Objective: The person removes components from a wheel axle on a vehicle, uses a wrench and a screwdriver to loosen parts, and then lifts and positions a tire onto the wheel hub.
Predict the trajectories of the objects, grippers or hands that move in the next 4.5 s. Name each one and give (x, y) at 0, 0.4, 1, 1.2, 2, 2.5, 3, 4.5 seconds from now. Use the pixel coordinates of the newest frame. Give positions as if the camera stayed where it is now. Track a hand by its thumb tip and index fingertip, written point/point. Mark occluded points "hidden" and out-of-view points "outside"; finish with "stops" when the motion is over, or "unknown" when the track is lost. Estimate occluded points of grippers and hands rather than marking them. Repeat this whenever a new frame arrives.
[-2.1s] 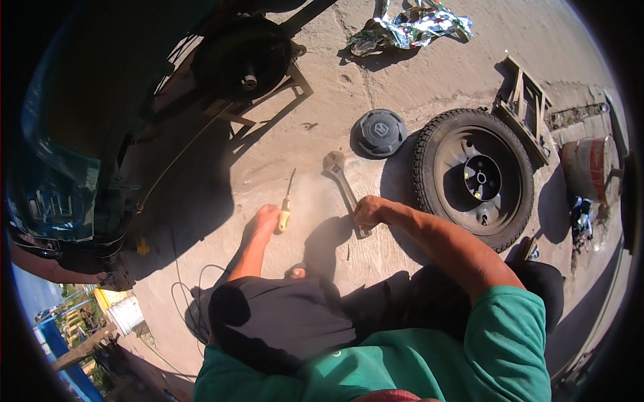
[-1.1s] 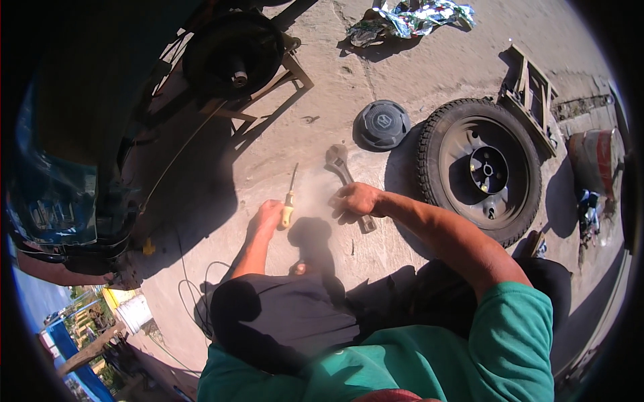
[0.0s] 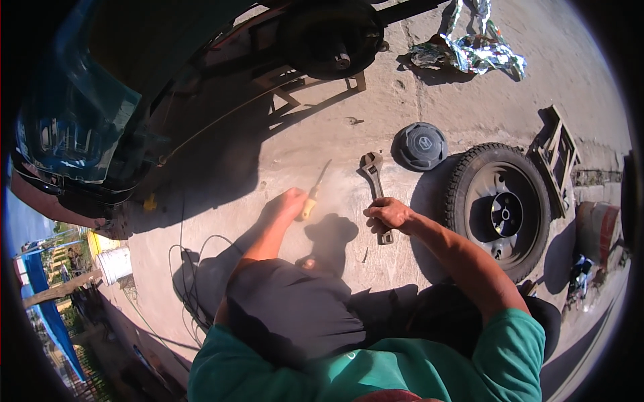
right hand: (369, 211)/(367, 217) (376, 215)/(371, 218) (374, 218)/(374, 223) (371, 220)/(374, 225) (372, 217)/(373, 220) (370, 217)/(372, 222) (367, 208)/(369, 214) (371, 179)/(361, 175)

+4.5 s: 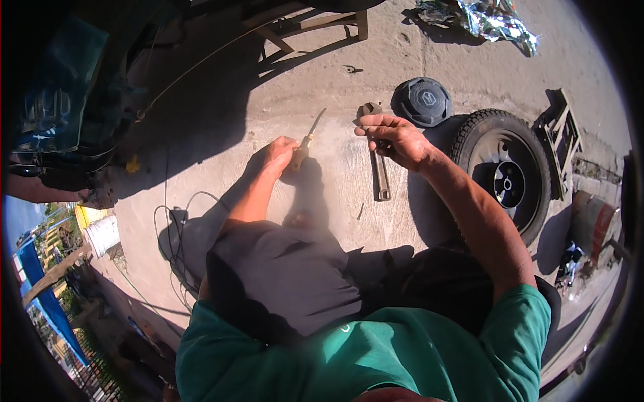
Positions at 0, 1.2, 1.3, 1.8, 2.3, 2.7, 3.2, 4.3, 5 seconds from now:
black tire on steel rim: (502, 177) (502, 177) (502, 177) (502, 177) (502, 177) (496, 183) (498, 184) (541, 152) (487, 137)
left hand: (296, 144)/(296, 143) (296, 144)/(296, 144) (294, 144)/(294, 145) (297, 142)/(297, 142) (286, 145)/(288, 144) (288, 144)/(289, 144) (296, 134)/(295, 132) (481, 196)/(537, 118) (416, 207)/(450, 107)
right hand: (371, 129)/(360, 124) (372, 244)/(375, 246) (369, 237)/(374, 239) (417, 155)/(419, 158) (537, 191)/(537, 198) (537, 229)/(523, 236) (533, 238)/(536, 227) (574, 153)/(564, 162) (549, 103)/(531, 98)

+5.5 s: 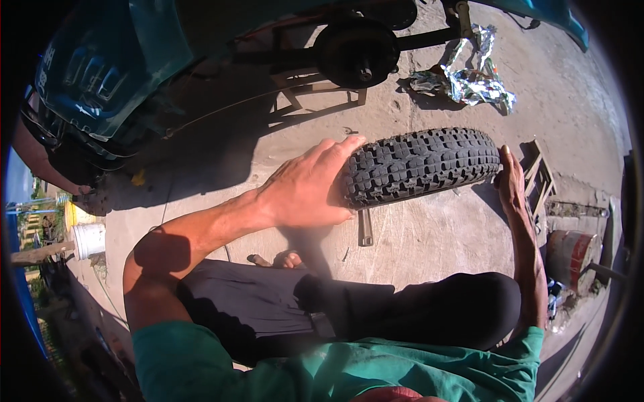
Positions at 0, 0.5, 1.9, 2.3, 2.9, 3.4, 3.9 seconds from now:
black tire on steel rim: (423, 168) (331, 170) (304, 165) (336, 155) (365, 73) (360, 65) (358, 63)
left hand: (344, 215)/(356, 139) (258, 227)/(240, 174) (191, 173)/(211, 160) (265, 200)/(281, 187) (270, 131)/(266, 109) (249, 110)/(258, 93) (247, 112)/(250, 99)
right hand: (507, 148)/(495, 154) (447, 162)/(440, 152) (393, 197)/(404, 156) (446, 186)/(449, 119) (488, 84)/(500, 20) (473, 73)/(486, 17) (472, 63)/(484, 12)

